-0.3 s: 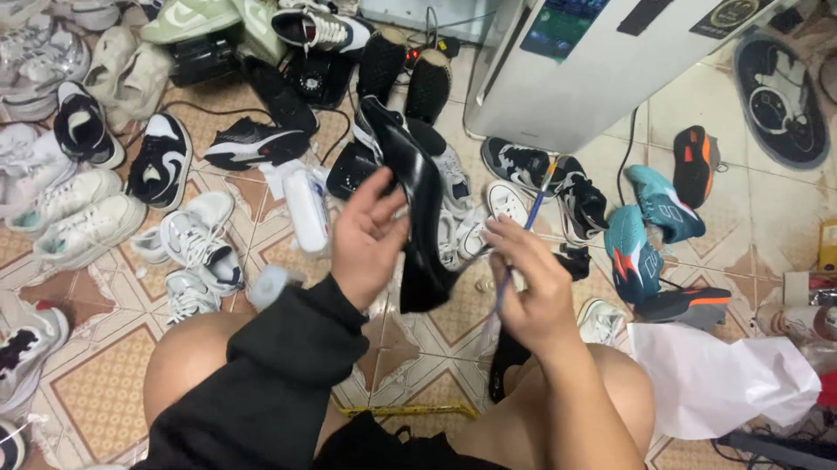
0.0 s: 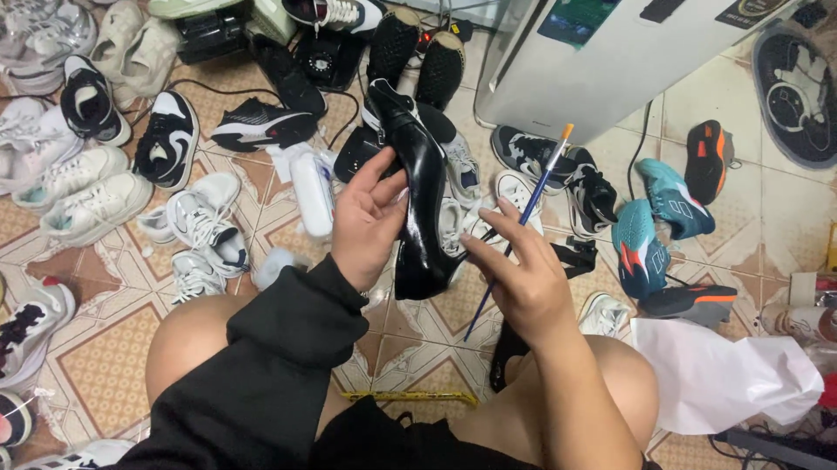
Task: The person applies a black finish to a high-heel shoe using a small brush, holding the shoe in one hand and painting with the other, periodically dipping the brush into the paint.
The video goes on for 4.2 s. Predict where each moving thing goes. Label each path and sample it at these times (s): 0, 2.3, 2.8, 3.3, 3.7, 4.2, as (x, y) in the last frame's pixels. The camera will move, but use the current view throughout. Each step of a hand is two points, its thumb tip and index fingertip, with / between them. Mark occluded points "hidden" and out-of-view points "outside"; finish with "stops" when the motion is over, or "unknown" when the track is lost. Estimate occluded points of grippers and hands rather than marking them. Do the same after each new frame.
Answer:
glossy black high-heel shoe: (421, 196) (593, 200) (541, 201) (515, 193) (487, 179) (486, 182)
small blue paintbrush: (523, 223) (643, 282) (610, 262) (610, 259) (657, 237) (663, 256)
right hand: (480, 259)/(469, 235) (603, 236)/(591, 236) (557, 231)/(547, 240) (549, 233)/(541, 231) (709, 240)/(659, 240) (639, 228)/(664, 251)

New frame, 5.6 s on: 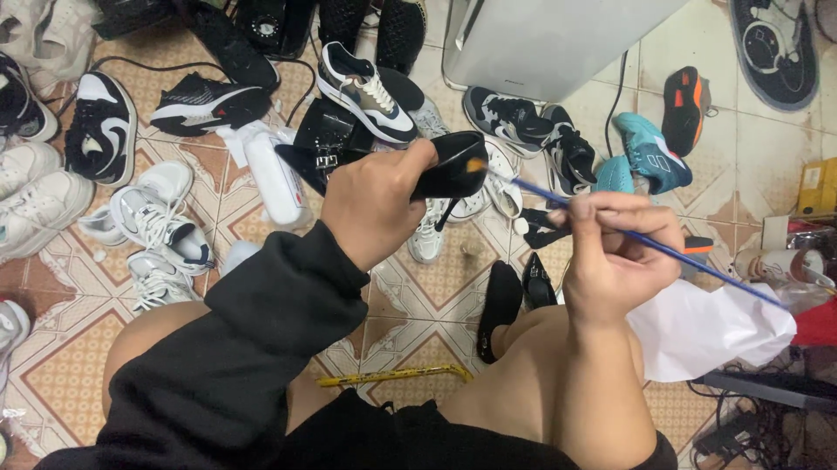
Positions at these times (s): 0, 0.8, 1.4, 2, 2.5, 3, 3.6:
glossy black high-heel shoe: (434, 170) (433, 160) (450, 176) (793, 307) (651, 347) (603, 341) (603, 341)
small blue paintbrush: (625, 234) (544, 210) (502, 199) (766, 351) (629, 389) (596, 420) hidden
left hand: (413, 192)/(425, 162) (416, 191)/(411, 155) (438, 216)/(426, 162) (419, 154)/(436, 139) unknown
right hand: (582, 200)/(614, 220) (540, 189)/(519, 191) (463, 223)/(468, 219) (722, 340)/(729, 351) (612, 385)/(617, 389) (583, 417)/(586, 412) (506, 323)/(501, 322)

